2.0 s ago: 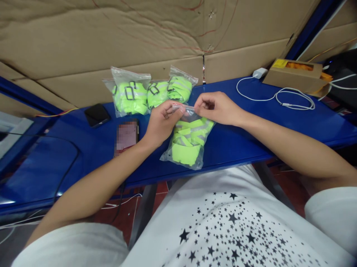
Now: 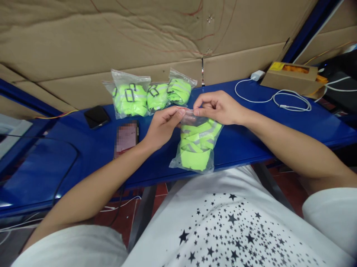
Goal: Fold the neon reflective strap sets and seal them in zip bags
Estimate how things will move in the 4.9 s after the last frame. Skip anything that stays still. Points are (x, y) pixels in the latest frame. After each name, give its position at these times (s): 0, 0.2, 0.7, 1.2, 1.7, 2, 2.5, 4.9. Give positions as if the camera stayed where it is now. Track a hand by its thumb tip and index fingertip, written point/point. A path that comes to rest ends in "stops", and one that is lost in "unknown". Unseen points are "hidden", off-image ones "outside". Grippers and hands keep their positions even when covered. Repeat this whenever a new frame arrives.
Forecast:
zip bag packed with neon straps: (196, 142) (197, 141) (209, 95) (211, 91) stops
neon reflective strap set: (179, 91) (179, 91) (179, 91) (180, 83) (201, 125) (197, 112) (196, 114) (185, 109)
clear zip bag: (181, 87) (181, 87) (181, 87) (179, 78) (200, 129) (192, 117) (196, 113) (243, 71)
left hand: (188, 110)/(191, 116) (186, 108)/(189, 106) (198, 141)/(201, 132) (199, 138)/(202, 130) (199, 125)/(194, 128) (193, 116)/(185, 124) (196, 122)/(184, 129) (184, 111)/(183, 109)
right hand: (191, 117)/(196, 116) (194, 112)/(197, 111) (205, 76)/(212, 83) (182, 67)/(187, 69) (198, 109)/(189, 112) (192, 133)/(201, 128) (200, 100)/(212, 105) (259, 48)/(251, 59)

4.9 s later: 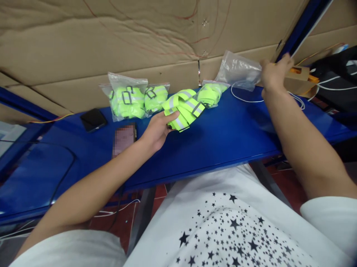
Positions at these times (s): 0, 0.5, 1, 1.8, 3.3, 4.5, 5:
neon reflective strap set: (183, 110) (197, 121) (219, 115) (205, 129) (191, 119) (175, 100) (189, 86)
clear zip bag: (239, 72) (244, 80) stops
left hand: (182, 112)/(181, 110) (196, 131)/(192, 115) (202, 159)/(208, 122) (193, 134)/(196, 131) (189, 134)/(189, 133) unknown
right hand: (254, 50)/(246, 61) (193, 121)/(191, 108) (216, 67)/(215, 77) unknown

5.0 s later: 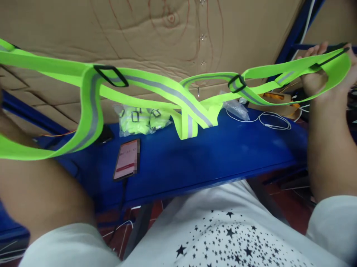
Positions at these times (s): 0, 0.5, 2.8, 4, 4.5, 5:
neon reflective strap set: (190, 108) (190, 138) (167, 109) (183, 120) (186, 114) (187, 109)
right hand: (349, 33)/(329, 65) (217, 65)/(214, 73) (153, 63)/(155, 50) (169, 101)/(183, 99) (171, 88)/(191, 93) (172, 71)/(175, 77)

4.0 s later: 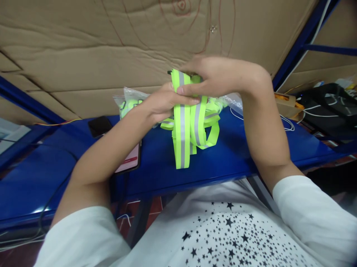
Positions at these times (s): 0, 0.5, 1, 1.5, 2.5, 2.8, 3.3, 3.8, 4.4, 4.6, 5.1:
neon reflective strap set: (191, 115) (193, 108) (195, 103) (192, 111) (199, 156) (194, 162) (192, 160) (196, 155) (193, 152) (190, 153) (189, 162)
left hand: (201, 104)/(201, 93) (201, 95)/(211, 91) (211, 112)/(213, 102) (204, 98)/(213, 90) (206, 162)/(214, 159) (203, 162)/(206, 157) (199, 174)/(205, 166) (199, 175)/(203, 168) (200, 158)/(203, 151) (201, 160)/(205, 157) (195, 175)/(207, 164)
right hand: (178, 93)/(192, 93) (180, 79)/(200, 87) (184, 60)/(184, 68) (182, 87)/(197, 89) (187, 127)/(185, 125) (186, 154)/(178, 138) (183, 143)/(190, 143) (194, 120)/(192, 140) (189, 140)/(186, 127) (192, 124)/(192, 134) (188, 154)/(183, 132)

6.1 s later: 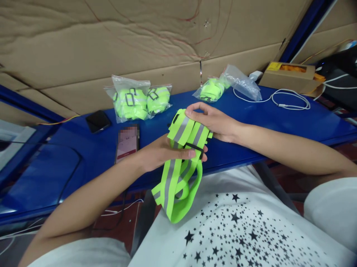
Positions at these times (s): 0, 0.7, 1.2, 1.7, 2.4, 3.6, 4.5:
neon reflective strap set: (185, 148) (188, 149) (185, 152) (190, 146) (202, 119) (188, 134) (184, 132)
left hand: (199, 156)/(204, 148) (200, 155)/(198, 149) (198, 149)/(196, 139) (198, 153)/(196, 145) (184, 121)/(192, 121) unknown
right hand: (180, 115)/(187, 113) (184, 116)/(182, 120) (185, 133)/(163, 122) (183, 135)/(167, 116) (196, 109)/(189, 85) (189, 140)/(168, 123) (175, 123)/(181, 120)

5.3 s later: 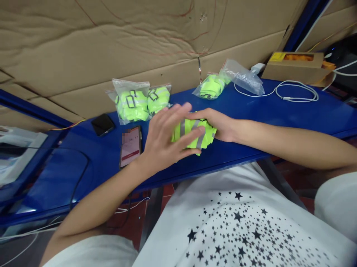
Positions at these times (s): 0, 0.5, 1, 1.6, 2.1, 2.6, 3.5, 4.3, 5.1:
neon reflective strap set: (194, 133) (195, 139) (179, 136) (184, 134) (180, 136) (186, 135) (177, 133) (167, 114) (154, 107)
clear zip bag: (243, 76) (243, 76) (243, 76) (243, 76) (243, 76) (243, 76) (243, 76) (243, 76) (207, 100)
left hand: (198, 154)/(193, 127) (196, 153)/(197, 141) (177, 128)/(176, 122) (193, 138)/(183, 111) (183, 127)/(180, 106) (199, 155)/(189, 111) (193, 166)/(180, 109) (172, 113)/(161, 91) (159, 104)/(147, 90)
right hand: (183, 115)/(183, 125) (180, 111)/(180, 127) (180, 135)/(173, 121) (182, 132)/(176, 118) (183, 146)/(176, 126) (183, 137)/(181, 131) (177, 129)/(177, 125) (203, 90)/(203, 80) (190, 119)/(204, 112)

